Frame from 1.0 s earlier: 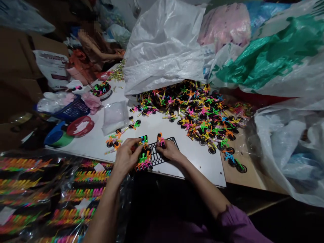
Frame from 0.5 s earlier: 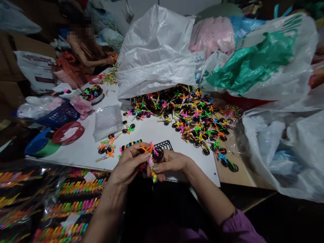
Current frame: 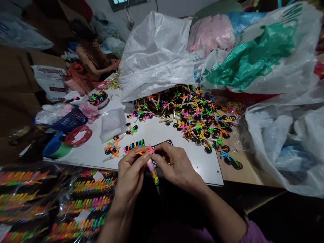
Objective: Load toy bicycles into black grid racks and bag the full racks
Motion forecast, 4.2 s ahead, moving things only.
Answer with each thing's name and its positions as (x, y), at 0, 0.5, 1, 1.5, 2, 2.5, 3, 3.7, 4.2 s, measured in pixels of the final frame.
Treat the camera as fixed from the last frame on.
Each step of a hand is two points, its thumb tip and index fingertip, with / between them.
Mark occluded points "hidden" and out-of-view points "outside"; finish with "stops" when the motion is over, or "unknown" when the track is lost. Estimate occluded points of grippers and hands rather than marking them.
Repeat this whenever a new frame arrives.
pink and orange toy bicycle: (149, 153) (148, 155) (155, 141) (146, 147) (132, 144) stops
green toy bicycle: (132, 129) (132, 129) (132, 129) (132, 129) (132, 129) (148, 137) (155, 131) (157, 149) (145, 156)
left hand: (150, 153)/(147, 149) (147, 153)/(145, 150) (139, 148)/(140, 144) (149, 148)/(150, 144) (144, 157)/(148, 158) (134, 152)/(136, 153) (137, 146)/(137, 147) (138, 159)/(138, 152) (146, 161)/(144, 154)
right hand: (153, 155)/(152, 153) (152, 155)/(152, 150) (151, 149)/(152, 149) (151, 150)/(149, 149) (144, 140)/(141, 140) (151, 136)/(148, 135) (155, 135)/(157, 134) (148, 156)/(151, 157) (150, 163)/(145, 161)

